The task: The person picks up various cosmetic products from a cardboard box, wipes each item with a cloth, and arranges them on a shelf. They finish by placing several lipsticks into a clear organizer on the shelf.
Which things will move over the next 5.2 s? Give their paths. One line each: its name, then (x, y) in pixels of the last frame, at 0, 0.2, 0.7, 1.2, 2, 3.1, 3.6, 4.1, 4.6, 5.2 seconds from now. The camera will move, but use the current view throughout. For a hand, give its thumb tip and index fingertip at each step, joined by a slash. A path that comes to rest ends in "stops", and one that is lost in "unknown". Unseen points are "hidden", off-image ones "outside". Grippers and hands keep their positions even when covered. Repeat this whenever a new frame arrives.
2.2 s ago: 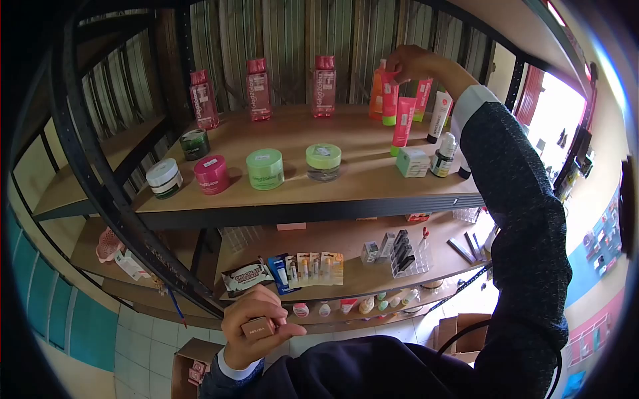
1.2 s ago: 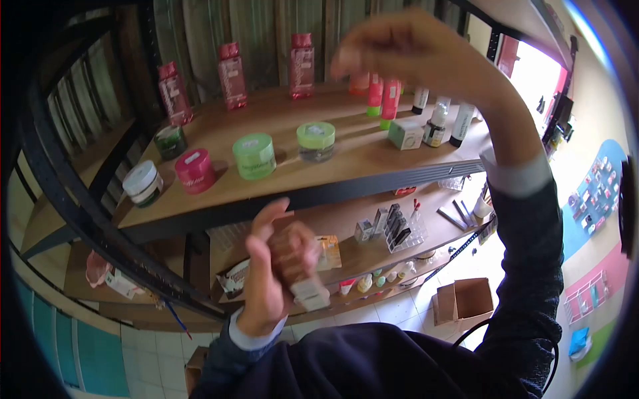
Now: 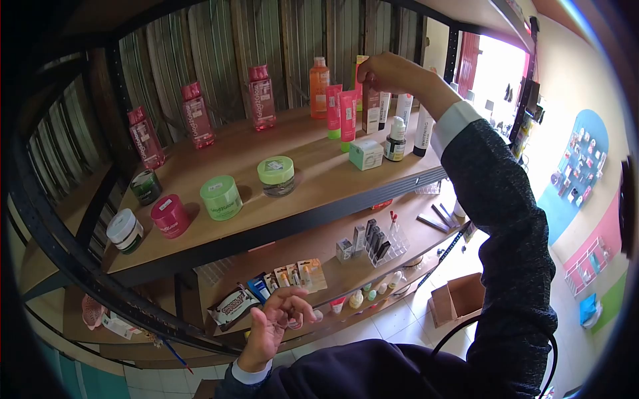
tall brown and white cosmetic box: (370, 108) (370, 112) (370, 114) (370, 113) (386, 144) (222, 116) (198, 134) (223, 143) (225, 141) (261, 131)
left hand: (247, 309)/(307, 292) (242, 305)/(301, 294) (244, 308)/(301, 295) (243, 315)/(301, 300) outside (242, 396)/(244, 389) (200, 377)/(203, 371) (199, 366)/(203, 360) (201, 369)/(203, 363) (210, 361)/(215, 356)
right hand: (374, 85)/(362, 80) (374, 91)/(362, 85) (378, 96)/(366, 87) (377, 91)/(363, 80) (433, 127)/(422, 115) (239, 69)/(219, 47) (188, 114)/(178, 102) (212, 128)/(203, 116) (216, 128)/(203, 114) (247, 86)/(236, 65)

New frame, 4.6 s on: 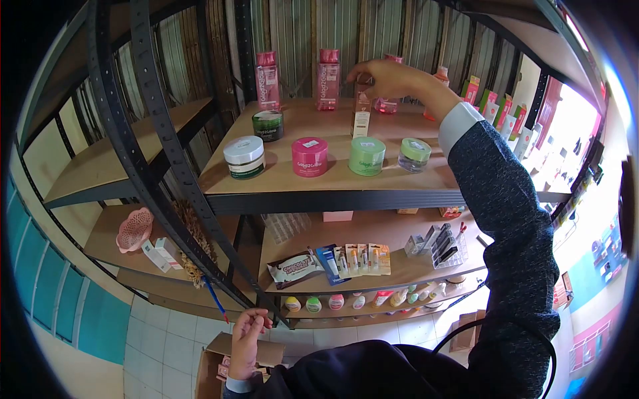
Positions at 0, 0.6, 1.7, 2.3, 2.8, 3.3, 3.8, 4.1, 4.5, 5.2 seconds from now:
tall brown and white cosmetic box: (361, 111) (399, 115) stops
yellow cloth: (269, 391) (269, 391) (269, 391) (269, 391) (269, 391) (269, 391) (269, 391) (269, 391) (269, 391) outside
left hand: (262, 318)/(265, 313) (277, 312)/(281, 308) (288, 312)/(293, 308) (299, 310)/(302, 307) (309, 380)/(319, 388) (363, 382)/(366, 398) outside outside outside outside
right hand: (365, 96)/(352, 79) (409, 73)/(399, 51) (424, 90)/(410, 66) (484, 95)/(477, 82) (509, 225)/(497, 234) (521, 162)/(523, 145) (392, 312)/(386, 305) (318, 361)/(311, 356) (275, 395)/(264, 390) outside

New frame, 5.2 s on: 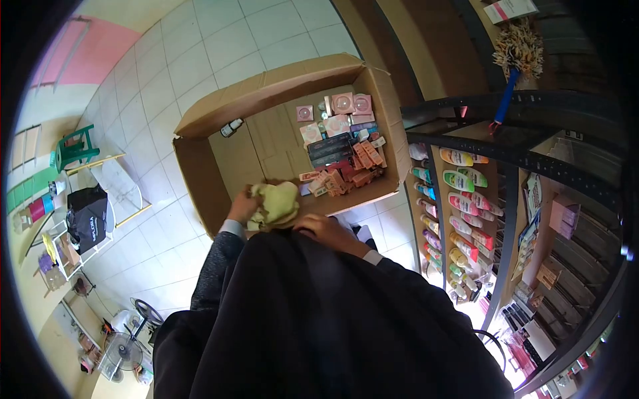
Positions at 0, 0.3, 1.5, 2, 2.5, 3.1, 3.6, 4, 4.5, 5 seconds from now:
yellow cloth: (275, 202) (233, 180) (238, 186) stops
bunch of black lipstick boxes: (330, 151) (330, 151) (330, 167) (439, 224) (468, 260) (481, 303) (490, 317) (489, 323) stops
black and red lipstick box: hidden hidden hidden hidden (499, 314) (504, 355) (522, 338) (525, 331) (523, 335) (516, 346)
left hand: (262, 198)/(257, 189) (251, 184)/(241, 173) (336, 193)/(333, 170) (423, 261)/(441, 214) (451, 301)/(471, 273) (469, 326)/(483, 299) (479, 335)/(491, 313) (478, 339)/(491, 317) stops
right hand: (303, 232)/(299, 227) (336, 194)/(337, 186) (355, 188)/(362, 163) (445, 264)/(487, 238) (503, 322)/(524, 297) (509, 355)/(516, 351) (524, 339)/(529, 336) (527, 331)/(533, 328) (524, 335)/(529, 333) (527, 342)/(528, 334)

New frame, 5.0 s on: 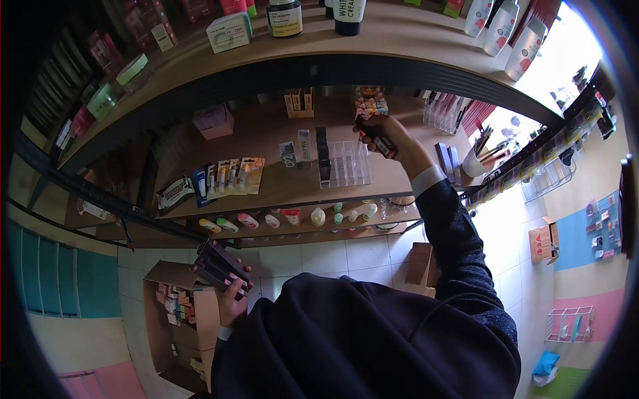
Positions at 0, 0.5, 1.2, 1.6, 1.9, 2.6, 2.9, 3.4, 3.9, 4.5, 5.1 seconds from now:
bunch of black lipstick boxes: (222, 266) (223, 267) (220, 270) (225, 262) (247, 237) (240, 240) (242, 240) (230, 251) (222, 259) (237, 252) (248, 241)
black and red lipstick box: (377, 138) (344, 139) stops
black and red lipstick box: hidden hidden hidden hidden hidden (323, 189) (339, 186) (378, 131) (356, 156) (347, 147) (350, 146)
left hand: (238, 281)/(225, 260) (238, 282)/(226, 261) (237, 285)/(225, 265) (244, 278)/(233, 255) (268, 261)/(259, 230) (266, 259)/(257, 229) (266, 259)/(256, 229) (251, 265)/(241, 239) (242, 271)/(229, 248) (259, 267)/(245, 235) (270, 252)/(270, 235)
right hand: (367, 114)/(359, 118) (349, 137)/(344, 132) (343, 132)/(337, 123) (356, 117)/(353, 113) (284, 211)/(276, 190) (325, 179)/(310, 182) (344, 176)/(332, 179) (381, 139)/(382, 126) (362, 157)/(355, 154) (327, 155)/(320, 151) (273, 217)/(280, 199)

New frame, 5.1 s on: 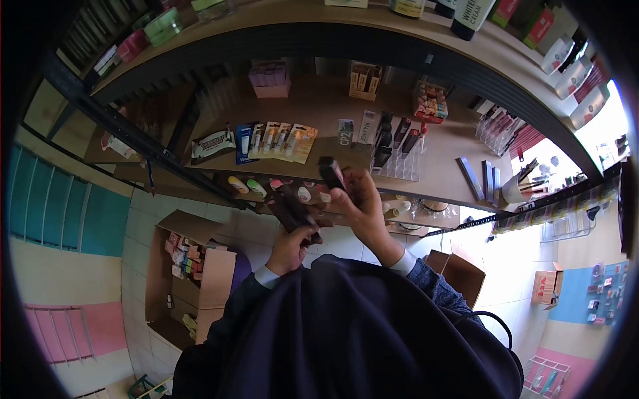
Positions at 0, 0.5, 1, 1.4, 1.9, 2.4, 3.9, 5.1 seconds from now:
bunch of black lipstick boxes: (292, 210) (271, 192) (280, 205) (269, 217) (257, 224) (259, 223) (276, 200) hidden
black and red lipstick box: (332, 176) (340, 203) (416, 169) (411, 162) (401, 161) (404, 152) stops
black and red lipstick box: hidden hidden hidden hidden hidden hidden (338, 193) (417, 135)
left hand: (313, 227)/(316, 209) (302, 195)/(293, 187) (309, 213)/(301, 204) (296, 221)/(288, 214) (285, 226)/(278, 220) (286, 226)/(279, 221) (311, 198)/(311, 186) (295, 223)/(290, 210)
right hand: (331, 192)/(340, 175) (339, 220)/(340, 192) (418, 184)/(425, 172) (421, 174)/(416, 158) (404, 172)/(398, 165) (405, 155)/(411, 140) (354, 204)/(364, 180) (426, 141)/(424, 125)

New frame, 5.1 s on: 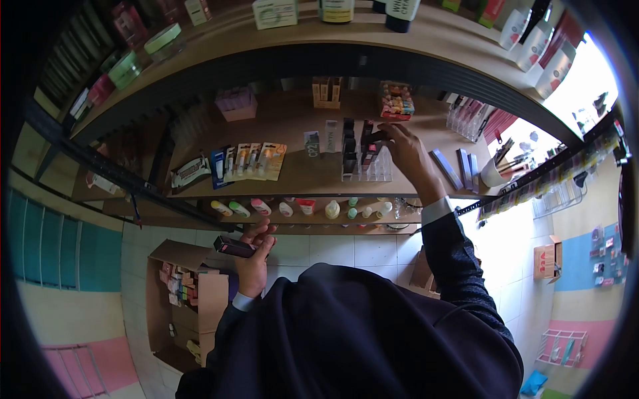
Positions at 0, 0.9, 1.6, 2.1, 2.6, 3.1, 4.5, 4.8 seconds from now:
black and red lipstick box: (235, 247) (237, 253) (240, 251) (237, 251) (238, 250) (236, 252) (326, 211) (309, 215)
left hand: (270, 239)/(264, 228) (271, 245)/(264, 233) (274, 244)/(269, 232) (270, 245)/(265, 232) (272, 243)/(268, 231) (271, 245)/(266, 234) (318, 237)/(306, 206) (320, 224)/(313, 206)
right hand: (388, 140)/(383, 125) (376, 136)/(366, 126) (379, 137)/(379, 130) (384, 128)/(386, 123) (387, 133)/(380, 123) (384, 144)/(376, 132) (336, 201)/(328, 201) (325, 210)/(329, 204)

